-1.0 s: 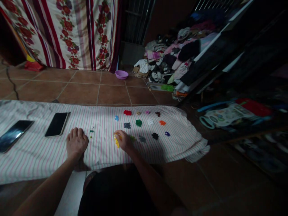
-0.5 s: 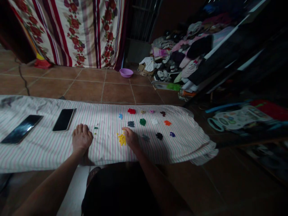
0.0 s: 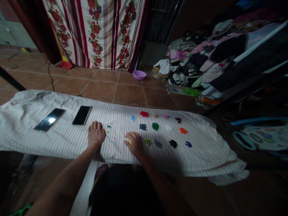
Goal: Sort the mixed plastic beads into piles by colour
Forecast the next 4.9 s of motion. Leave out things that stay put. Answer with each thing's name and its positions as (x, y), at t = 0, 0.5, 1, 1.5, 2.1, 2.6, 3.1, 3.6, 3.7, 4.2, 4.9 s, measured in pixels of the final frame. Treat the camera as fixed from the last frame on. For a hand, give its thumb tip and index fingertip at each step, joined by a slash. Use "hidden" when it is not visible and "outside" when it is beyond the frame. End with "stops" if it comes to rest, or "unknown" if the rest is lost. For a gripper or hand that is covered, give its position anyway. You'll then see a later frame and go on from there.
white bead: (111, 122) (111, 122) (111, 121) (111, 120) (133, 117) (151, 120) (171, 126) hidden hidden hidden hidden
right hand: (125, 140)/(125, 137) (127, 135)/(126, 139) (114, 124)/(109, 124) (112, 121)/(110, 121) (132, 117)/(132, 117) (152, 121)/(151, 119) (173, 128)/(170, 126) (172, 128)/(168, 126) (171, 128)/(167, 125) (137, 125)/(133, 124) (110, 127)/(109, 126)

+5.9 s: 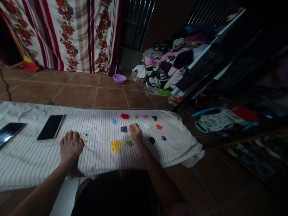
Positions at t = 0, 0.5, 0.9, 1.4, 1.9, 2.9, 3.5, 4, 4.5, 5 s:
dark green bead: (130, 126) (136, 124) hidden hidden hidden hidden hidden hidden hidden hidden
dark green bead: (86, 134) (86, 134) (86, 134) (86, 134) (86, 134) (85, 133) (97, 129) (130, 124) (136, 123) hidden
right hand: (130, 128)/(129, 126) (138, 125)/(135, 124) (138, 125)/(135, 124) (138, 125)/(134, 123) (137, 125)/(133, 123) (88, 134)/(83, 135) (98, 130)/(97, 131) (131, 126)/(128, 125) (138, 126)/(135, 123) (138, 126)/(134, 125)

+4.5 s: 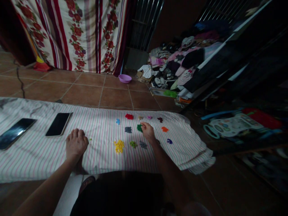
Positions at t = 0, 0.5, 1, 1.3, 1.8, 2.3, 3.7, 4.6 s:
lime green bead: (91, 139) (91, 139) (91, 139) (91, 139) (89, 140) (89, 140) (128, 141) hidden
left hand: (84, 136)/(83, 133) (84, 136)/(83, 133) (84, 136)/(83, 133) (83, 136)/(83, 132) (83, 136)/(83, 132) (84, 137)/(83, 134) (84, 144)/(80, 137) (84, 144)/(80, 137)
right hand: (143, 127)/(140, 124) (142, 128)/(139, 126) (141, 127)/(138, 126) (121, 131)/(117, 131) (90, 140)/(86, 140) (89, 141)/(88, 142) (130, 144)/(127, 143) (130, 145)/(125, 143)

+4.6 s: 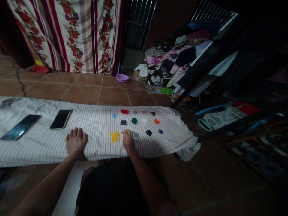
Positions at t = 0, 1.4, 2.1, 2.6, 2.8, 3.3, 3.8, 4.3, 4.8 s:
left hand: (84, 134)/(80, 129) (80, 126)/(79, 121) (81, 126)/(79, 121) (81, 126)/(82, 124) (81, 126)/(82, 124) (83, 127)/(84, 126) unknown

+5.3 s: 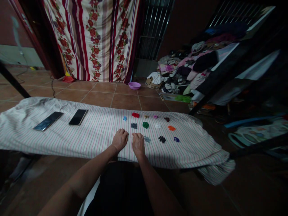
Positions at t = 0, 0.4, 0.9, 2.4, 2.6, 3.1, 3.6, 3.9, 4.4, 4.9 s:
pile of yellow beads: hidden hidden hidden (122, 140) (122, 139) (121, 138) (121, 136) stops
pile of lime green beads: hidden hidden hidden (137, 139) (137, 142) (134, 140) (132, 137) (134, 138) (133, 138) (130, 137)
left hand: (127, 137)/(128, 137) (126, 136)/(127, 137) (128, 136)/(128, 136) (127, 142)/(126, 135) (126, 138)/(126, 135) (123, 134)/(123, 134) (122, 131)/(123, 134) (124, 137)/(124, 132) (121, 140)/(120, 130) (123, 140)/(122, 131)
right hand: (134, 137)/(131, 135) (135, 137)/(131, 135) (134, 136)/(132, 135) (134, 144)/(133, 135) (133, 143)/(132, 136) (132, 140)/(130, 136) (132, 136)/(128, 134) (134, 140)/(132, 133) (135, 142)/(133, 136) (128, 138)/(127, 136)

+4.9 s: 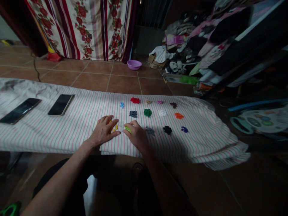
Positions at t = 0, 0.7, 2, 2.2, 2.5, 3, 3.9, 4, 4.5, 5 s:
pile of lime green beads: (128, 129) (131, 130) (133, 131) (133, 131) (135, 130) hidden hidden hidden hidden hidden
left hand: (119, 133)/(118, 122) (118, 126)/(119, 126) (125, 128)/(126, 126) (133, 136)/(131, 126) (135, 136)/(134, 129) (139, 136)/(139, 129) stops
right hand: (125, 130)/(124, 127) (130, 130)/(129, 129) (139, 126)/(134, 123) (150, 126)/(146, 122) (150, 134)/(152, 127) (147, 133)/(145, 128) (146, 134)/(146, 130) stops

